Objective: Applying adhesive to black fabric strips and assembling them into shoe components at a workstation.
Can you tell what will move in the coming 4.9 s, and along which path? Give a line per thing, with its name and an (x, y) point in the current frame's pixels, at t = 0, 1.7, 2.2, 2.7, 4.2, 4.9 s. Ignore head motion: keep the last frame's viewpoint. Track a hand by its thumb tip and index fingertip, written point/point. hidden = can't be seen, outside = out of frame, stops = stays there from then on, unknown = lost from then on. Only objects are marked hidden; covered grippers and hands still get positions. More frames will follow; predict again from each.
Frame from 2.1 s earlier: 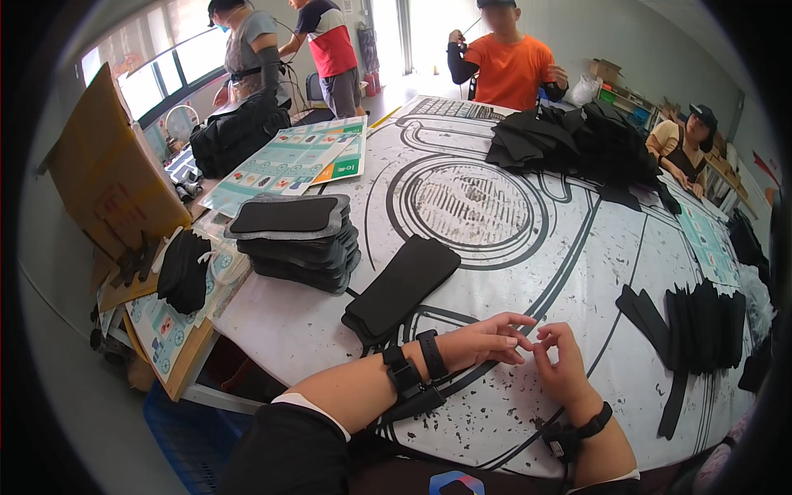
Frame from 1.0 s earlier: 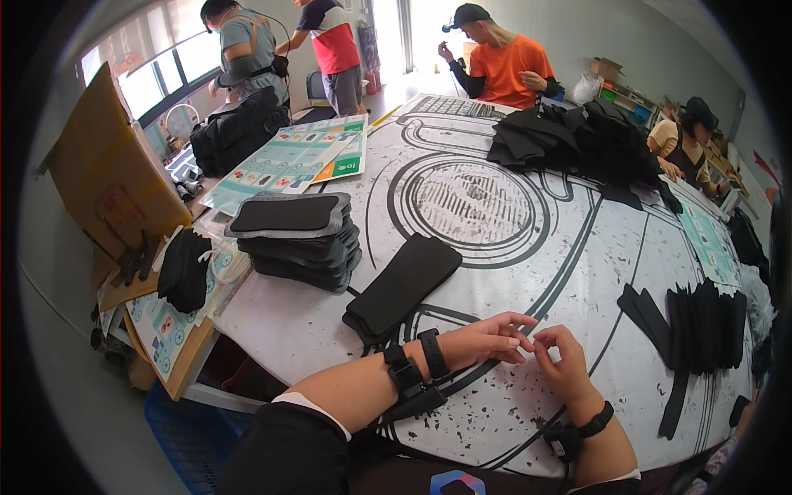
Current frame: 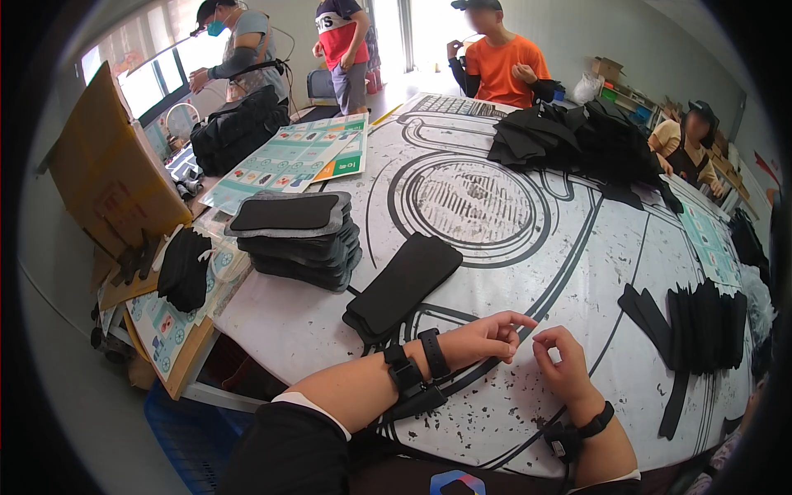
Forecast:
left hand: (514, 353)/(535, 326) (494, 353)/(533, 327) (494, 355)/(533, 325) (503, 351)/(529, 323) stops

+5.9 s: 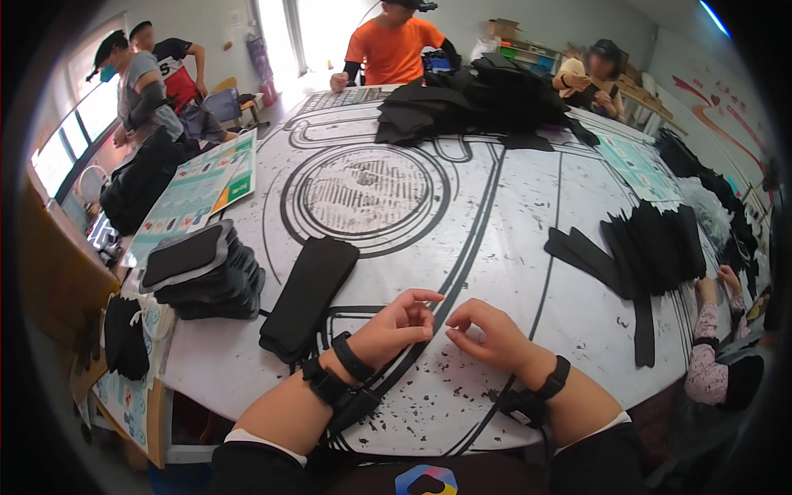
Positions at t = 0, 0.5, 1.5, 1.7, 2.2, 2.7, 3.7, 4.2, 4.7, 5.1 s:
left hand: (431, 334)/(441, 301) (425, 334)/(441, 299) (428, 342)/(446, 302) (429, 343)/(446, 303) (429, 346)/(448, 308) (430, 345)/(450, 316) (334, 259)/(271, 135) (285, 189)/(333, 138) (538, 91)/(550, 106) (482, 107)/(490, 101)
right hand: (453, 335)/(453, 325) (454, 334)/(453, 326) (459, 324)/(463, 318) (458, 324)/(462, 319) (461, 326)/(463, 318) (462, 325)/(464, 317) (459, 324)/(463, 317) (466, 316)/(469, 309) (574, 372)/(564, 378) (409, 429)/(366, 408)

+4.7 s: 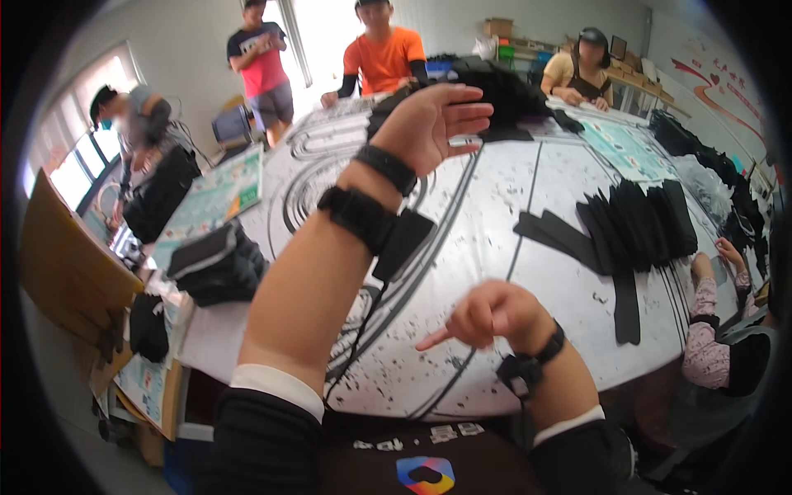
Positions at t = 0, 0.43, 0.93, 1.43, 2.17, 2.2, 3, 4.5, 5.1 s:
left hand: (458, 85)/(480, 95) (424, 106)/(434, 100) (339, 228)/(351, 211) (258, 267)/(290, 344) (406, 276)/(408, 252) (408, 271)/(408, 241) (564, 102)/(568, 103) (407, 284)/(414, 275) (415, 299)/(427, 295)
right hand: (501, 322)/(501, 333) (373, 384)/(332, 357) (562, 179)/(549, 165) (536, 174)/(529, 174) (441, 288)/(435, 281) (441, 288)/(434, 279) (443, 283)/(435, 280) (438, 295)/(435, 282) (432, 301)/(434, 297)

